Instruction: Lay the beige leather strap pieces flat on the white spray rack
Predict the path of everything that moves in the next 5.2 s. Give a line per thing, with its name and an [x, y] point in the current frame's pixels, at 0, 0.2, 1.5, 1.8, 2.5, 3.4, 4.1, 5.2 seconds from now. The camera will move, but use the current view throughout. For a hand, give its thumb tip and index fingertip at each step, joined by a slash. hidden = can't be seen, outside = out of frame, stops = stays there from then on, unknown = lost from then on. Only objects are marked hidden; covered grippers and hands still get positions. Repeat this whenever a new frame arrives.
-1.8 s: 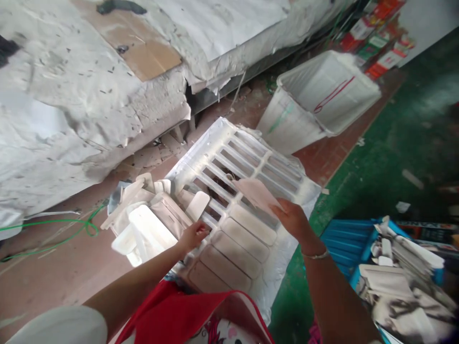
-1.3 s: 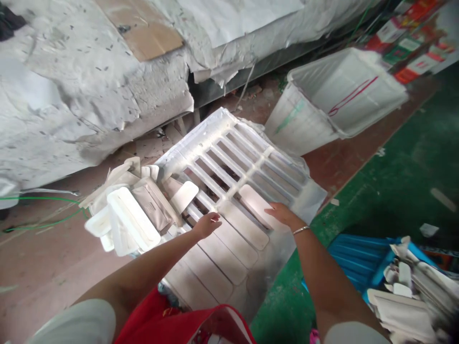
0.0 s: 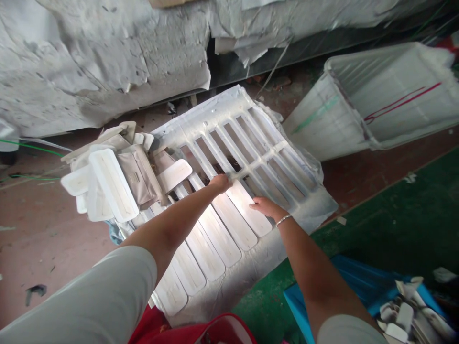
beige leather strap piece: hidden hidden [105, 178] [225, 199] [348, 141] [317, 164] [318, 160] [317, 155]
beige leather strap piece: [114, 183] [114, 183] [114, 183] [114, 183] [114, 183] [114, 183] [114, 183] [104, 174]
left hand: [232, 184]/[227, 184] [232, 184]/[227, 183] [107, 185]/[108, 195] [203, 211]/[202, 213] [285, 195]/[281, 186] [304, 183]/[298, 179] [309, 170]/[293, 156] [121, 196]/[98, 201]
right hand: [250, 207]/[256, 210] [250, 206]/[255, 210] [99, 208]/[122, 193] [223, 205]/[223, 170] [352, 155]/[363, 149] [320, 166]/[320, 172] [318, 162]/[309, 158] [289, 165]/[283, 156]

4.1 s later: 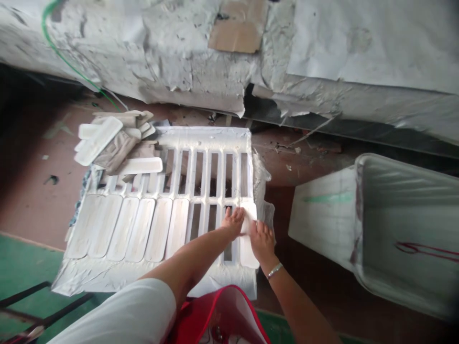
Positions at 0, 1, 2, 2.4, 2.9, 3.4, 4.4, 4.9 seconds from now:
beige leather strap piece: [98, 140] [107, 136] [255, 166] [254, 179] [252, 175] [250, 175] [249, 170] [249, 170]
beige leather strap piece: [138, 166] [138, 166] [138, 166] [138, 166] [138, 166] [138, 166] [138, 164] [215, 163]
left hand: [247, 236]/[247, 214] [104, 154]/[91, 149] [211, 183]/[212, 175] [240, 195]/[239, 190] [246, 188]/[244, 191] [243, 188]/[242, 191] [148, 167]/[150, 165] [206, 160]/[210, 162]
right hand: [254, 234]/[252, 225] [225, 217]/[227, 207] [256, 167]/[259, 175] [256, 178]/[256, 183] [252, 172]/[256, 179] [253, 170]/[256, 176] [195, 186]/[197, 177] [212, 170]/[214, 168]

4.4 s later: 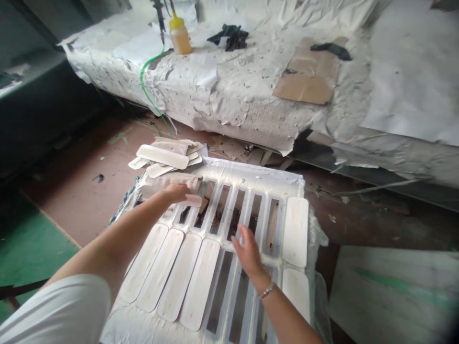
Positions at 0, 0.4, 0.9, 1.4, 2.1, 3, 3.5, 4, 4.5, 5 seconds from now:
beige leather strap piece: [176, 194] [277, 229] [305, 225] [287, 234] [275, 226] stops
beige leather strap piece: [163, 157] [163, 157] [163, 157] [163, 157] [163, 157] [163, 157] [163, 157] [162, 154] [153, 180] [240, 337]
left hand: [184, 198]/[187, 196] [267, 223]/[265, 222] [285, 251]/[285, 245] [272, 253]/[270, 258] [266, 245]/[265, 251] [268, 244]/[263, 244] [204, 190]/[203, 193] [172, 159]/[168, 162] [159, 212]/[158, 217] [223, 302]/[227, 299]
right hand: [233, 237]/[237, 225] [268, 234]/[266, 226] [302, 223]/[301, 223] [287, 228]/[286, 228] [283, 219]/[285, 223] unknown

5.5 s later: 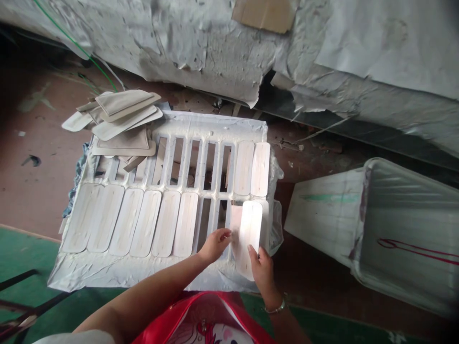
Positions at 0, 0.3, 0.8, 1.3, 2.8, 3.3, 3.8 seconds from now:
beige leather strap piece: [250, 239] [253, 249] [245, 226] [242, 229] [241, 212] stops
beige leather strap piece: [128, 103] [128, 103] [128, 103] [128, 103] [128, 103] [125, 99] [96, 91]
left hand: [230, 239]/[231, 234] [236, 243]/[236, 237] [237, 228]/[237, 229] [241, 236]/[234, 233] [214, 201]/[215, 201] [119, 119]/[116, 109] [66, 110]/[74, 108]
right hand: [250, 247]/[251, 256] [257, 250]/[256, 255] [248, 229]/[253, 238] [244, 234]/[245, 242] [240, 223]/[240, 211] unknown

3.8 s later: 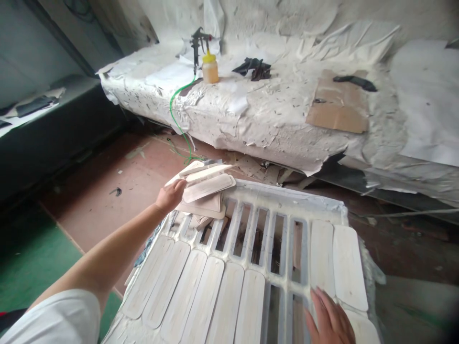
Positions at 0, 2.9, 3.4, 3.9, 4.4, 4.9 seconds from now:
beige leather strap piece: [204, 175] outside [299, 331] stops
beige leather strap piece: [209, 187] [209, 187] [213, 186] [219, 224] outside outside
left hand: [184, 189]/[186, 185] [284, 317]/[278, 313] [200, 200]/[194, 187] [209, 233]/[208, 234] outside outside
right hand: [299, 302]/[306, 283] outside/[302, 336] unknown

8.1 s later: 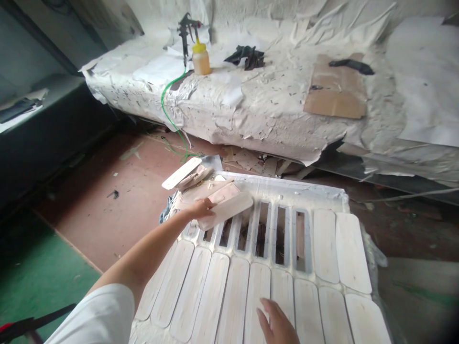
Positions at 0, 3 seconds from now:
beige leather strap piece: [224, 205] [305, 243]
left hand: [214, 213]/[214, 211] [173, 182]/[163, 184]
right hand: [256, 301]/[256, 290] [301, 225]/[308, 215]

